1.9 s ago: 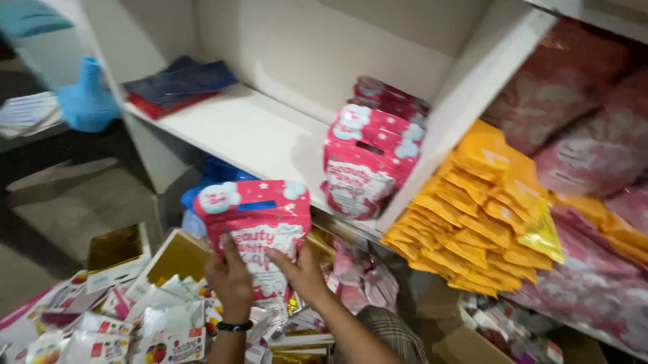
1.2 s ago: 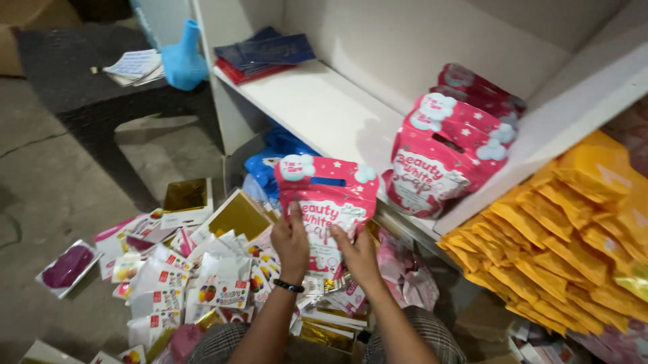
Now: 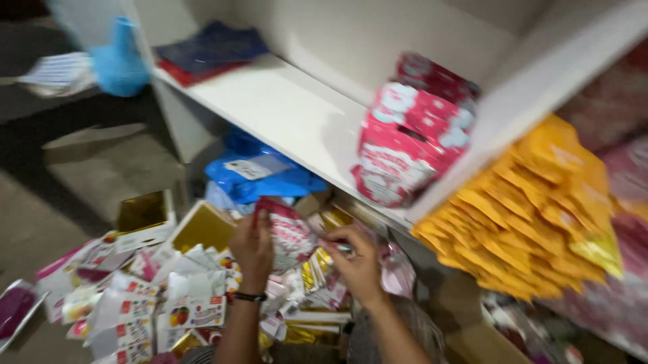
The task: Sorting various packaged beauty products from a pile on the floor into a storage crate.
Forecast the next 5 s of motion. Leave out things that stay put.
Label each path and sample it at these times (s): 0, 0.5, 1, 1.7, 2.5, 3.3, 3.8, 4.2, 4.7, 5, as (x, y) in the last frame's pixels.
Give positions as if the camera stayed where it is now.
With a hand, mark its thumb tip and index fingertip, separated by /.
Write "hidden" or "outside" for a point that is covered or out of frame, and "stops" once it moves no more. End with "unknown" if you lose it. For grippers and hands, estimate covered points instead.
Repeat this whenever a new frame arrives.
hot pink Beauty White soap pouch: (288, 236) (280, 223) (365, 238) (348, 258) (380, 276) (413, 348) outside outside outside outside
left hand: (263, 213)/(265, 223) (257, 216)/(243, 214) (351, 249)/(332, 222) (310, 236)/(309, 268) (324, 253)/(328, 256) (377, 301)/(380, 300) outside outside outside outside
right hand: (323, 243)/(329, 239) (314, 278)/(320, 245) (362, 302)/(368, 273) (353, 308)/(357, 283) (367, 302)/(377, 284) (412, 347)/(408, 342) outside outside outside outside

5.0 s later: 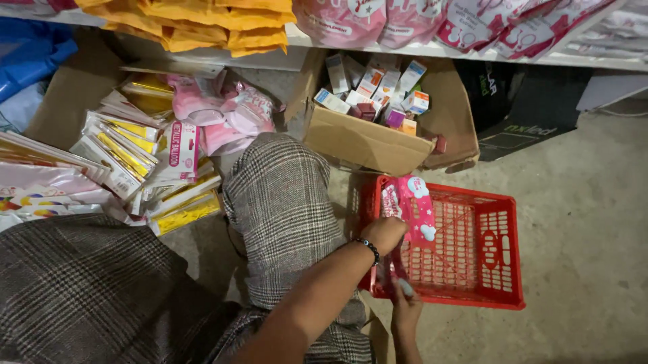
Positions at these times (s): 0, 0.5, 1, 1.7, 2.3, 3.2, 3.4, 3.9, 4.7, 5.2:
hot pink Beauty White soap pouch: (393, 265) (392, 289) (392, 289) (392, 289) (392, 289) (392, 289) (392, 289) (392, 289) (392, 289) hidden
hot pink Beauty White soap pouch: outside outside outside outside outside outside outside (458, 351) (458, 300) (428, 292)
left hand: (398, 230)/(401, 231) (406, 245)/(420, 227) (109, 264)/(109, 246) outside outside outside outside (398, 197)/(434, 176) (450, 263)/(452, 263) (420, 263)/(425, 262)
right hand: (396, 281)/(396, 281) (417, 242)/(437, 225) (258, 199)/(258, 190) outside outside outside (167, 156)/(166, 138) (526, 252)/(530, 235) (462, 329)/(470, 320) (419, 310)/(423, 304)

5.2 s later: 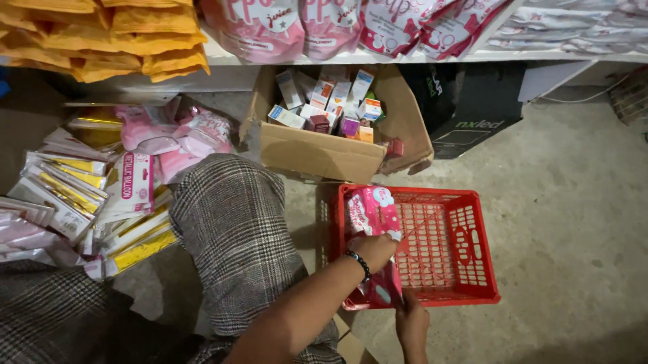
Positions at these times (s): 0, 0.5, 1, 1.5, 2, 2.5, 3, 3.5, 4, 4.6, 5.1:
hot pink Beauty White soap pouch: (383, 273) (376, 291) stops
hot pink Beauty White soap pouch: outside outside outside outside outside outside outside (329, 328) (472, 282) (417, 289) (414, 283)
left hand: (388, 250)/(394, 248) (386, 249)/(399, 239) (127, 210)/(126, 193) outside outside outside outside (244, 355)/(258, 331) (476, 252)/(490, 244) (426, 269)/(425, 269) (414, 256)/(416, 250)

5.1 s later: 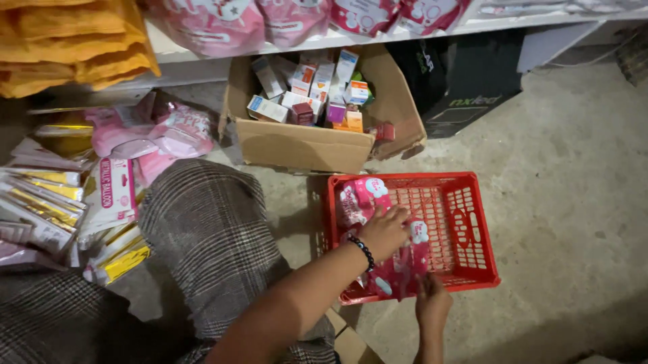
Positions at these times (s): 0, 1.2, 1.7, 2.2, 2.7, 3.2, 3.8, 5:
hot pink Beauty White soap pouch: outside outside outside outside outside hidden hidden (449, 232)
left hand: (404, 235)/(407, 228) outside outside outside outside outside outside (430, 205)/(443, 195)
right hand: (419, 279)/(426, 273) outside outside outside outside outside outside (486, 225)/(486, 209)

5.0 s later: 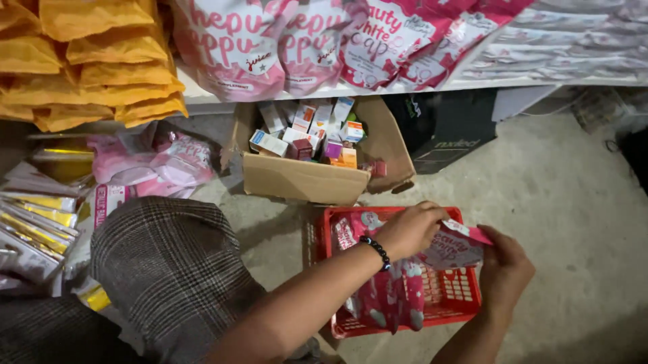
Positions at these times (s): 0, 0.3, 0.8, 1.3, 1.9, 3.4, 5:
hot pink Beauty White soap pouch: (453, 246) (428, 232) (381, 253) (346, 242) hidden hidden (164, 308)
left hand: (434, 224)/(445, 215) (407, 231)/(421, 216) (365, 234)/(371, 214) (330, 236)/(330, 235) outside outside outside
right hand: (485, 243)/(484, 229) (451, 237)/(450, 227) (390, 234)/(388, 228) (358, 220)/(360, 210) (48, 237)/(36, 226) outside outside/(43, 349)

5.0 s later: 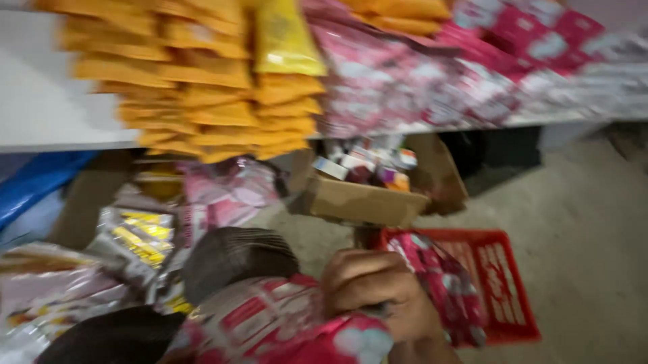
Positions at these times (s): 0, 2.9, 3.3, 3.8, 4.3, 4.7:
left hand: (194, 330)/(196, 320) outside outside outside outside outside
right hand: (343, 332)/(335, 313) (192, 289)/(189, 281) outside outside outside outside

